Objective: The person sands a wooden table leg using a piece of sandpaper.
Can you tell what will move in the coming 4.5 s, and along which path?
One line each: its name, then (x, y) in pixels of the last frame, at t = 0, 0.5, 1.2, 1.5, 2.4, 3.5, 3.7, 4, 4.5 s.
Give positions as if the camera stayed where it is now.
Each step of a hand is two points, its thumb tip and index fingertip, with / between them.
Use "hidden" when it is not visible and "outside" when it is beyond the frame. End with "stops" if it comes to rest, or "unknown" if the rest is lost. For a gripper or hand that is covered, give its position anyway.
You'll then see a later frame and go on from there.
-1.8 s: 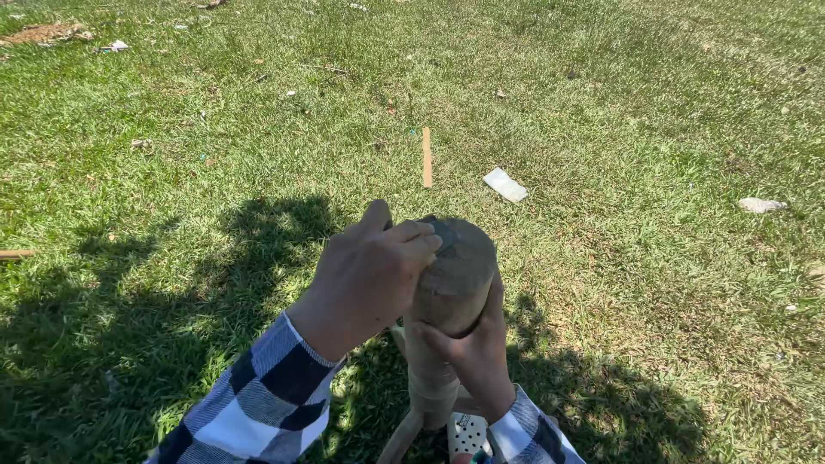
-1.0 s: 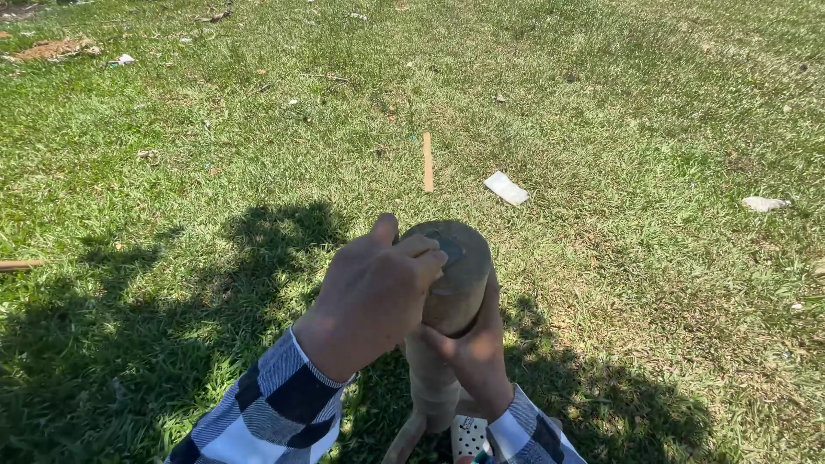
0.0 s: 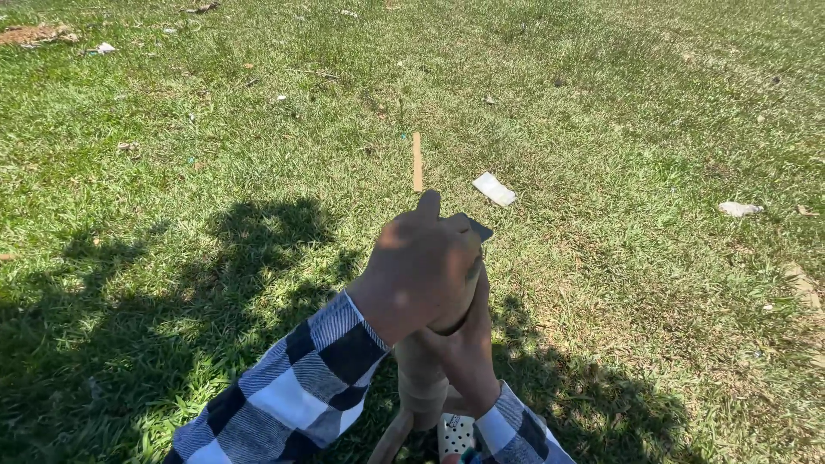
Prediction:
dark folded sandpaper: (474, 231) (489, 247) (460, 232) (418, 245) (451, 264) (470, 232) (471, 274) (475, 269) (475, 258)
left hand: (476, 267)/(463, 259) (472, 274)/(473, 267) (453, 267)/(457, 252) (394, 272)/(409, 262) (425, 290)/(443, 278) (458, 258)/(466, 249) (443, 312)/(469, 285) (461, 319)/(485, 282) (466, 313)/(480, 270)
right hand: (405, 322)/(473, 255) (405, 328)/(471, 260) (407, 325)/(471, 256) (405, 331)/(465, 259) (408, 332)/(467, 264) (411, 335)/(474, 265) (412, 333)/(463, 272) (427, 323)/(460, 278) (430, 317)/(440, 292)

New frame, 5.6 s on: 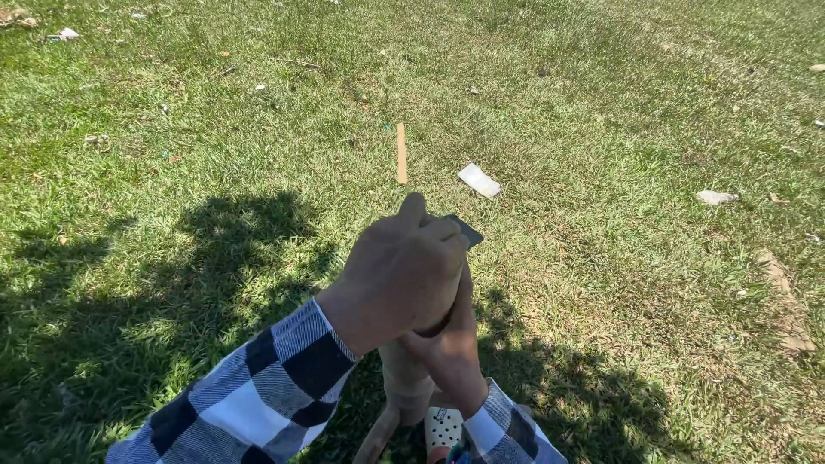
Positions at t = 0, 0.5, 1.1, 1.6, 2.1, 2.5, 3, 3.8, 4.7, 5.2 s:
dark folded sandpaper: (464, 232) (426, 214) (355, 235) (352, 219) (372, 216) (353, 230) (347, 247) (370, 258) (339, 247) (340, 245)
wooden table leg with three feet: (412, 339) (409, 319) (399, 311) (389, 312) (388, 317) (397, 315) (404, 303) (382, 310) (400, 314) (397, 315)
left hand: (451, 267)/(448, 261) (417, 219)/(429, 218) (366, 264)/(369, 238) (346, 245)/(349, 221) (360, 239)/(369, 216) (354, 261)/(356, 233) (378, 286)/(366, 250) (400, 303)/(391, 262) (360, 290)/(350, 256) (351, 285)/(346, 252)
right hand: (389, 327)/(459, 252) (396, 329)/(454, 257) (441, 248)/(439, 212) (437, 255)/(433, 215) (442, 254)/(434, 218) stops

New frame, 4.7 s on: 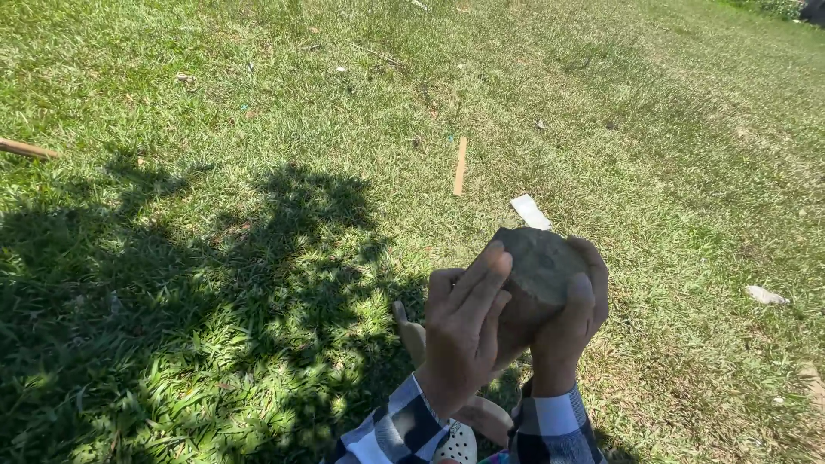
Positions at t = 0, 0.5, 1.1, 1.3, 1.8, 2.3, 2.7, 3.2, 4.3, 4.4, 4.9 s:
dark folded sandpaper: (496, 246) (504, 245) (502, 266) (504, 265) (390, 365) (417, 366) (430, 382) (447, 333) (474, 344) (472, 352) (469, 338)
wooden table leg with three feet: (513, 325) (513, 325) (514, 320) (515, 322) (486, 323) (490, 309) (492, 308) (515, 316) (508, 328) (504, 330) (497, 324)
left hand: (505, 293)/(507, 258) (502, 286)/(509, 254) (499, 312)/(503, 280) (507, 317)/(506, 279) (391, 366)/(396, 355) (409, 361)/(419, 353) (423, 359)/(442, 355) (440, 357)/(438, 325) (478, 377)/(489, 352) (479, 378)/(490, 353) (480, 365)/(492, 340)
right hand: (583, 279)/(574, 243) (587, 281)/(574, 243) (590, 279)/(578, 241) (592, 278)/(580, 241) (620, 282)/(583, 255) (557, 296)/(555, 284) (550, 292)/(543, 281) (585, 289)/(550, 272) (588, 307)/(607, 257) (587, 311)/(603, 257) (582, 310)/(598, 260)

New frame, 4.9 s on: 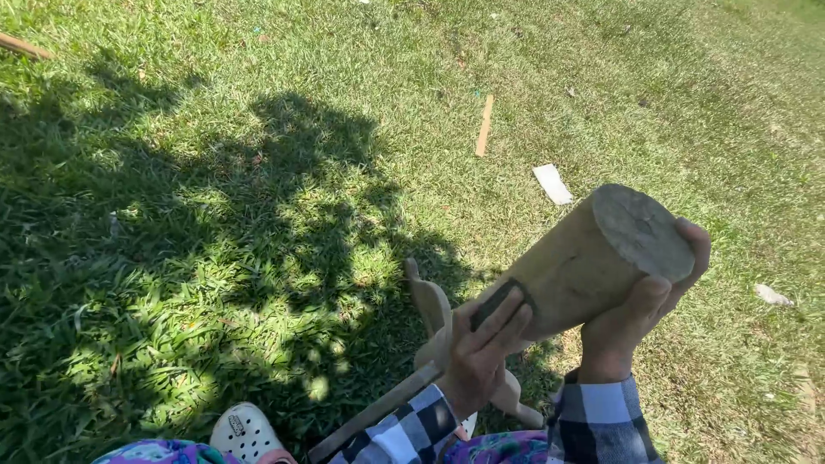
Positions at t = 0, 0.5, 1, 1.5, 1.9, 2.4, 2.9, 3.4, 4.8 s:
dark folded sandpaper: (499, 303) (520, 305) (521, 302) (515, 304) (508, 308) (480, 305) (489, 316) (516, 315) (506, 323)
wooden table leg with three feet: (541, 290) (550, 287) (556, 289) (547, 289) (536, 292) (527, 291) (533, 288) (586, 287) (574, 297)
left hand: (507, 334)/(526, 308) (522, 333)/(551, 313) (530, 338)/(551, 311) (523, 331)/(545, 309) (521, 335)/(542, 317) (501, 336)/(513, 310) (503, 341)/(517, 323) (530, 345)/(554, 326) (512, 347)/(534, 326)
right hand: (663, 287)/(680, 232) (668, 286)/(682, 231) (706, 291)/(685, 231) (698, 290)/(670, 233) (699, 294)/(669, 235) (680, 297)/(651, 240) (682, 291)/(657, 237) (711, 285)/(699, 223) (707, 292)/(699, 233)

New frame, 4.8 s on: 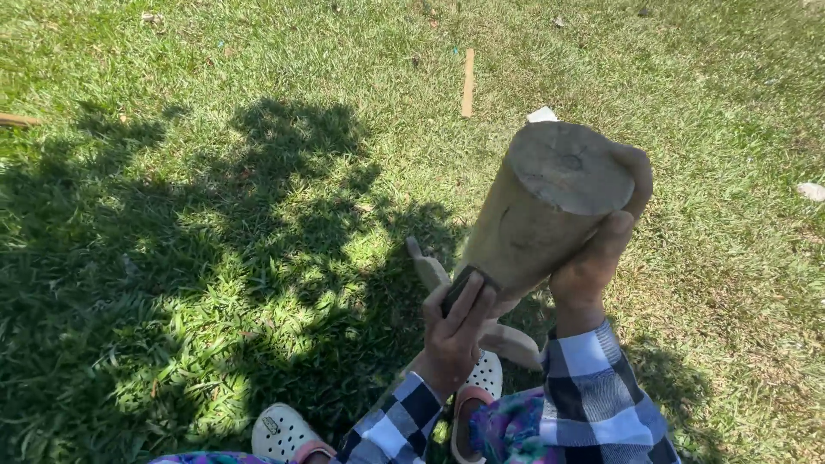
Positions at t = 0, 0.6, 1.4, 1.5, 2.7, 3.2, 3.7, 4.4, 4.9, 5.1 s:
dark folded sandpaper: (465, 289) (462, 257) (438, 259) (429, 274) (487, 219) (475, 239) (488, 234) (430, 288) (438, 274) (435, 274)
wooden table leg with three feet: (507, 251) (468, 241) (468, 246) (466, 248) (494, 232) (502, 233) (508, 236) (497, 258) (484, 257) (478, 259)
left hand: (477, 310)/(492, 285) (472, 284)/(484, 257) (449, 292)/(457, 262) (449, 294)/(453, 264) (508, 254)/(524, 224) (485, 274)/(503, 243) (509, 273)/(518, 242) (447, 315)/(448, 282) (436, 296)/(434, 264) (434, 293)/(430, 265)
right hand: (627, 219)/(623, 156) (581, 232)/(582, 168) (582, 240)/(575, 176) (582, 240)/(577, 176) (593, 220)/(604, 158) (589, 222)/(600, 159) (591, 230)/(610, 164) (647, 227)/(593, 158) (602, 234)/(578, 171) (600, 239)/(589, 176)

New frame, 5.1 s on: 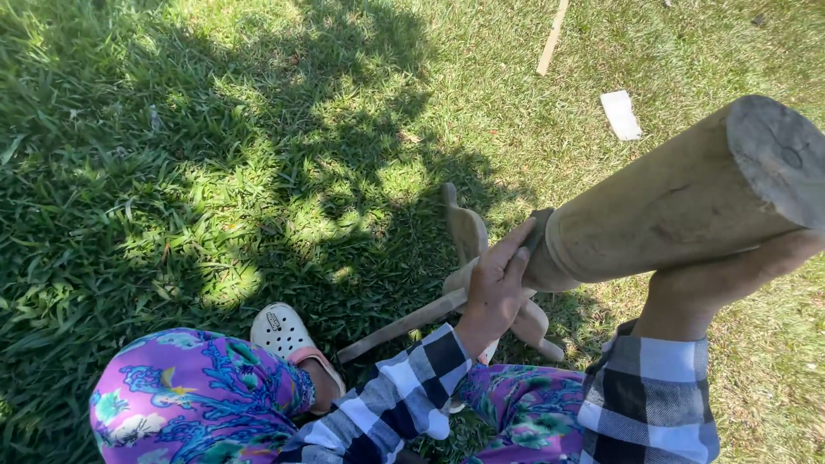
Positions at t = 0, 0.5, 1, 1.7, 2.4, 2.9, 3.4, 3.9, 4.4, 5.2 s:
dark folded sandpaper: (536, 232) (629, 232) (628, 245) (672, 247) (670, 251) (609, 276) (642, 276) (609, 273) (576, 259) (578, 257)
wooden table leg with three feet: (606, 232) (597, 233) (559, 220) (577, 228) (607, 247) (718, 280) (651, 263) (641, 261) (613, 237) (622, 231)
left hand: (529, 251)/(533, 220) (616, 272)/(641, 223) (620, 284)/(656, 255) (652, 282)/(706, 257) (657, 292)/(702, 263) (597, 308)/(631, 281) (633, 323)/(668, 288) (610, 313)/(643, 283) (578, 290)/(613, 266) (587, 288)/(613, 268)
right hand: (808, 256)/(805, 178) (703, 203)/(674, 177) (628, 204)/(601, 182) (653, 206)/(611, 183) (693, 221)/(665, 188) outside/(799, 193) (759, 278)/(744, 213) (768, 287)/(757, 215) (749, 259)/(728, 207) (768, 268)/(756, 206)

